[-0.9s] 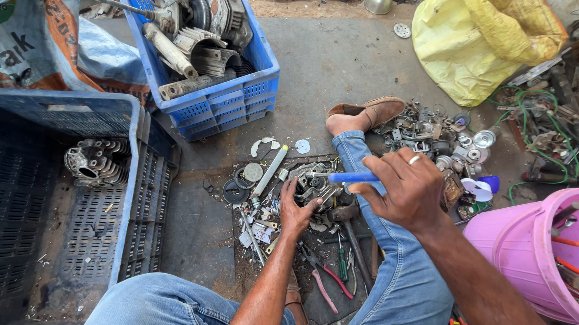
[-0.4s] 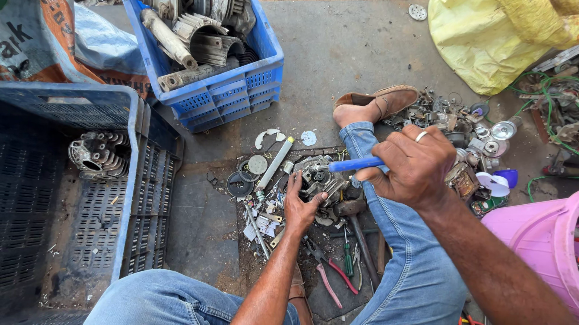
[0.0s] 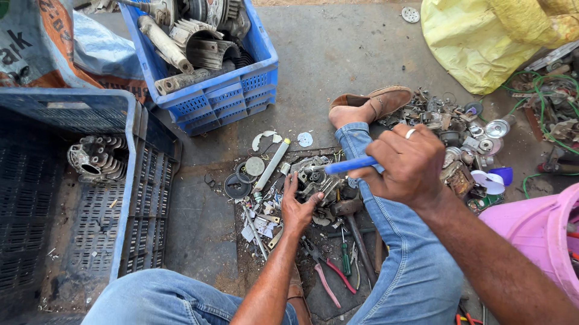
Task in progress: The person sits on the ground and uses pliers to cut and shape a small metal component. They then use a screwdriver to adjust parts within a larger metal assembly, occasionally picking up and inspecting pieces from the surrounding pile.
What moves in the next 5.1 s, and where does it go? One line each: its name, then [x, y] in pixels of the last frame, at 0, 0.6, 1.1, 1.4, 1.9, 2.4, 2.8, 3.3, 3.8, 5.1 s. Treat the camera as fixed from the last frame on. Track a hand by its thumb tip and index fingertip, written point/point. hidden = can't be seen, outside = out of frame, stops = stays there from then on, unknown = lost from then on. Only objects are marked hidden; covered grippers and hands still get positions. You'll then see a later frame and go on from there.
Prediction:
blue T-handle socket wrench: [344, 166] [351, 164] [438, 188] [445, 221] [446, 230] [448, 230] [435, 214] [437, 244] [475, 294] outside
grey metal engine cylinder head: [317, 179] [318, 180] [317, 179] [311, 177] [273, 197] [265, 205] [267, 207] [274, 205] stops
left hand: [334, 186]/[295, 159] [342, 200]/[289, 161] [334, 201]/[299, 160] [323, 201]/[296, 165] [295, 215]/[270, 189] [288, 214]/[259, 191] [296, 216]/[257, 189] [310, 231]/[261, 200] [283, 232]/[245, 200] [193, 207]/[172, 190]
right hand: [342, 170]/[375, 158] [348, 149]/[377, 151] [502, 195]/[498, 215] [510, 237]/[499, 241] [505, 244]/[492, 250] [514, 242]/[496, 253] [499, 218]/[481, 228] [496, 255]/[495, 260] [542, 304]/[539, 304] outside

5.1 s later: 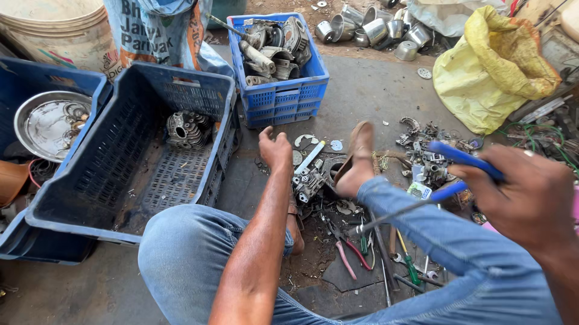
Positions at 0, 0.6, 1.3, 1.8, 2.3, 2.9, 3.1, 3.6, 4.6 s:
blue T-handle socket wrench: [430, 200] [343, 147] [302, 117] [313, 120] [311, 118] [290, 117] [290, 120] [283, 118] [350, 132]
left hand: [283, 123]/[267, 116] [311, 86]/[305, 82] [292, 119]/[288, 114] [311, 130]/[302, 124] [316, 127]/[318, 128] [302, 113]/[303, 115] [297, 120]/[298, 119] [294, 117]/[291, 117] [369, 159]/[368, 150]
right hand: [458, 170]/[478, 173] [345, 128]/[359, 124] [305, 120]/[316, 115] [307, 116]/[323, 117] [314, 95]/[322, 106] [306, 87]/[312, 89] [296, 160]/[304, 143] [304, 184]/[311, 162] [397, 126]/[400, 122]

